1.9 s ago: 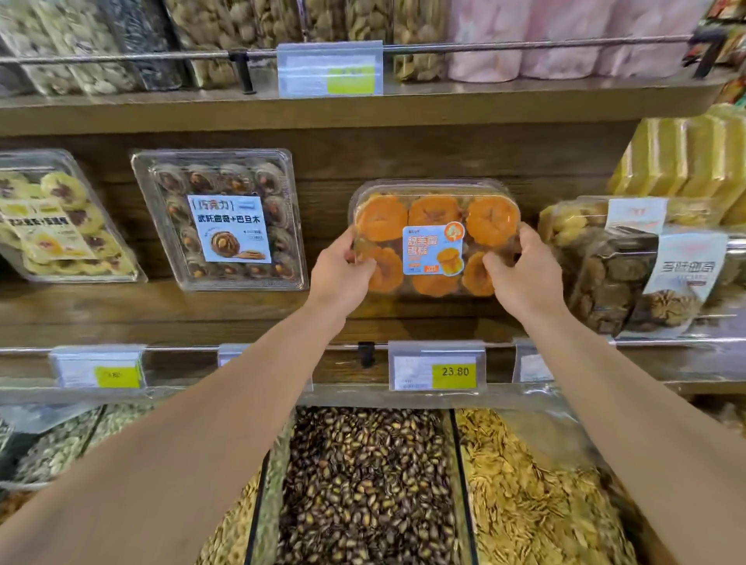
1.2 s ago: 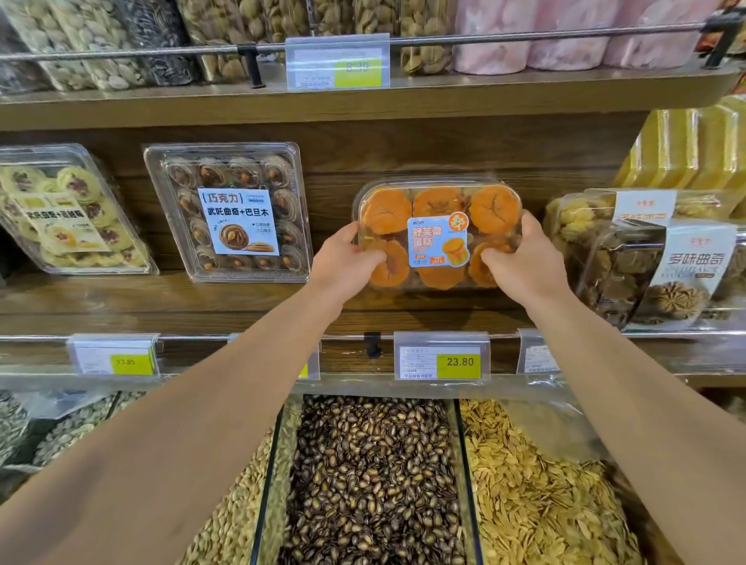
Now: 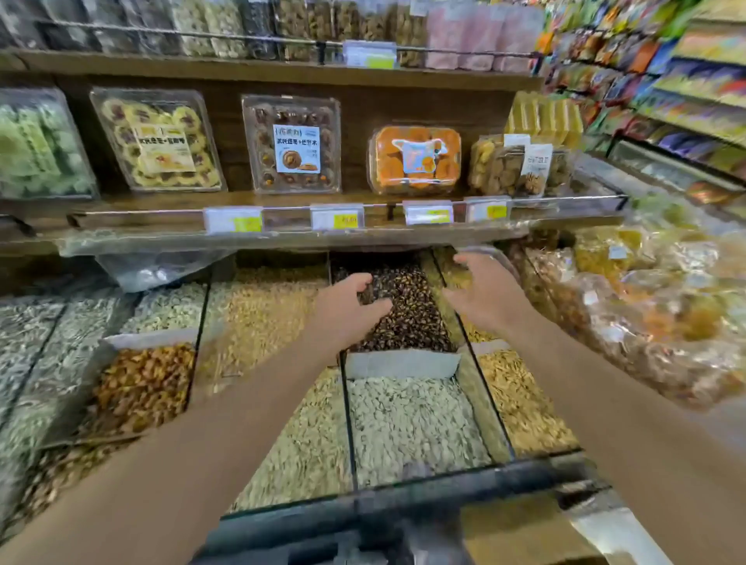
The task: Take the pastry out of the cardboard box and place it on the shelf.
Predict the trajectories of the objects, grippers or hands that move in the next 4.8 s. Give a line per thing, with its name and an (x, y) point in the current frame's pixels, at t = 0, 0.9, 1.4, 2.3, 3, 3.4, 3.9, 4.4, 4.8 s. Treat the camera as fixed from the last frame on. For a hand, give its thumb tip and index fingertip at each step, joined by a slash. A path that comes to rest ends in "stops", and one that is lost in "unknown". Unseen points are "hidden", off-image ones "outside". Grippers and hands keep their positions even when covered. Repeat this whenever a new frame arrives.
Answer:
left hand: (392, 299)/(369, 275) outside outside outside outside outside outside outside unknown
right hand: (439, 293)/(452, 263) outside outside outside outside outside outside outside unknown

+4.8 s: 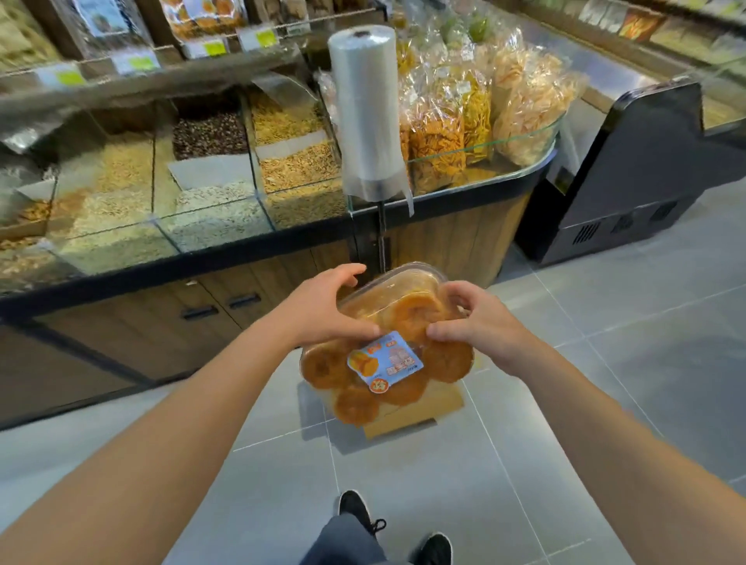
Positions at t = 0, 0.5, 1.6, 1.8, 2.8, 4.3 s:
clear box of orange pastries: (387, 347) (157, 383) (54, 142) (75, 105) outside outside
left hand: (382, 329)/(369, 265) (142, 385)/(126, 350) (15, 176)/(39, 180) (46, 140)/(61, 146) outside (161, 9)/(144, 4)
right hand: (415, 330)/(428, 295) (146, 352)/(154, 270) (100, 150)/(122, 144) (117, 115)/(133, 113) outside (212, 13)/(228, 6)

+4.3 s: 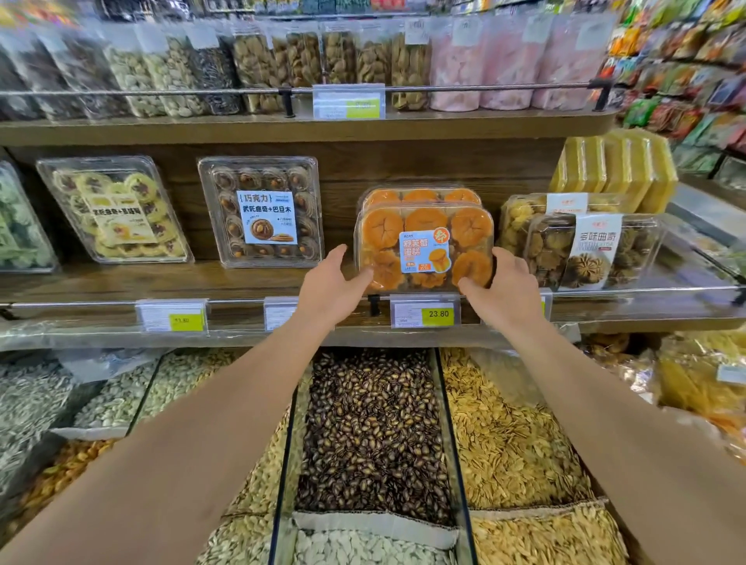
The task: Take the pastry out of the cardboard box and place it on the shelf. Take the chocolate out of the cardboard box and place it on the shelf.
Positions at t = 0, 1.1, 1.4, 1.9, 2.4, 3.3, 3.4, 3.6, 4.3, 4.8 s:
left hand: (374, 264)/(342, 239) outside unknown

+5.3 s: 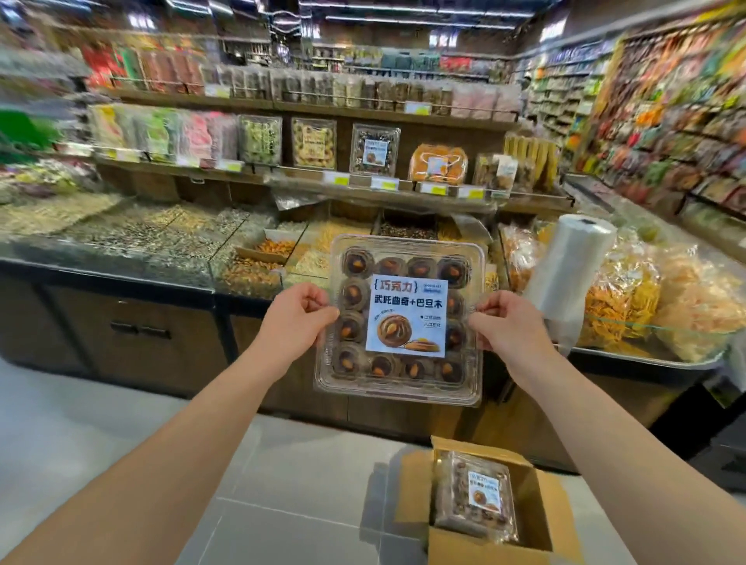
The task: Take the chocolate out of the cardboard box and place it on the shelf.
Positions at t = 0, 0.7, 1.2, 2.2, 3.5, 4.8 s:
clear box of chocolate cookies: (402, 318) (302, 237) (323, 194) (356, 130) (372, 156) (371, 153)
left hand: (332, 310)/(325, 308) (255, 229)/(249, 227) (289, 189)/(285, 189) (330, 134)/(327, 132) (351, 156)/(348, 152) (361, 257)/(369, 255)
right hand: (468, 320)/(472, 311) (353, 242)/(354, 234) (360, 200)/(360, 194) (380, 136)/(382, 134) (391, 160)/(397, 155) (375, 286)/(394, 284)

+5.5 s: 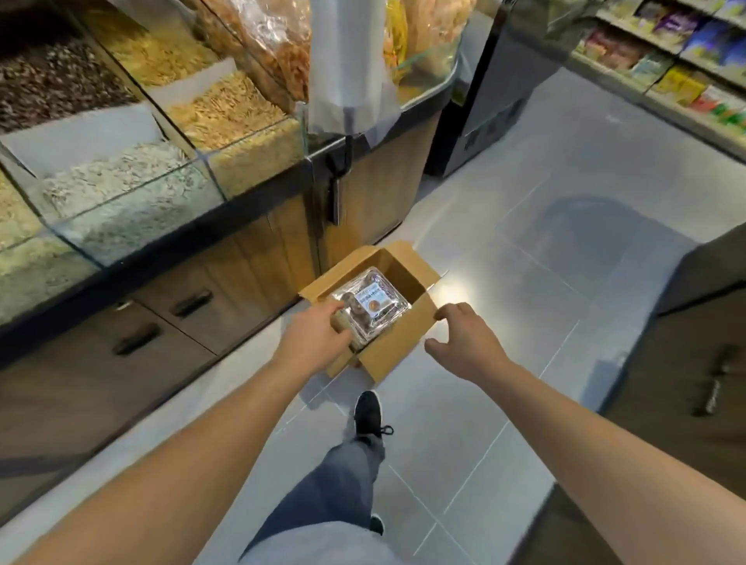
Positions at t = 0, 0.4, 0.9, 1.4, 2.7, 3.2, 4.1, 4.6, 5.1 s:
clear box of chocolate cookies: (372, 302) (372, 302) (372, 302) (369, 308) (358, 228) (373, 209) outside outside outside
left hand: (351, 332)/(345, 305) (384, 281)/(374, 270) (376, 275)/(361, 275) (363, 307)/(352, 309) (336, 246)/(330, 245) (364, 277)/(360, 275) outside outside outside
right hand: (424, 338)/(434, 312) (424, 270)/(427, 256) (419, 261)/(415, 253) (394, 284)/(393, 279) (417, 188)/(414, 182) (479, 162)/(481, 142) (153, 267)/(142, 245) outside outside

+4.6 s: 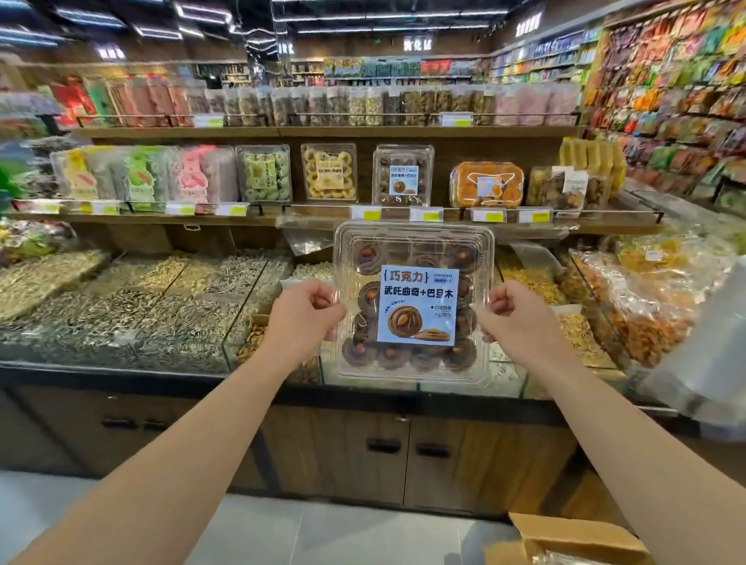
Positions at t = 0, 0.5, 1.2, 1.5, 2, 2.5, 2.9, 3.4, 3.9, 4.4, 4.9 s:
clear box of chocolate cookies: (414, 303) (387, 221) (388, 159) (392, 166) (393, 185) (389, 182) (389, 182) (389, 182) hidden hidden hidden
left hand: (341, 304)/(336, 305) (337, 225)/(332, 226) (354, 162)/(354, 160) (360, 173)/(361, 169) (364, 190)/(364, 188) (357, 192)/(351, 188) (349, 240)/(347, 234) (396, 369)/(403, 351) outside/(575, 527) outside outside
right hand: (480, 312)/(484, 304) (432, 229)/(432, 223) (420, 166)/(421, 160) (420, 172)/(420, 166) (418, 190)/(421, 186) (396, 197)/(405, 187) (372, 243)/(383, 233) (442, 388)/(457, 374) outside outside outside

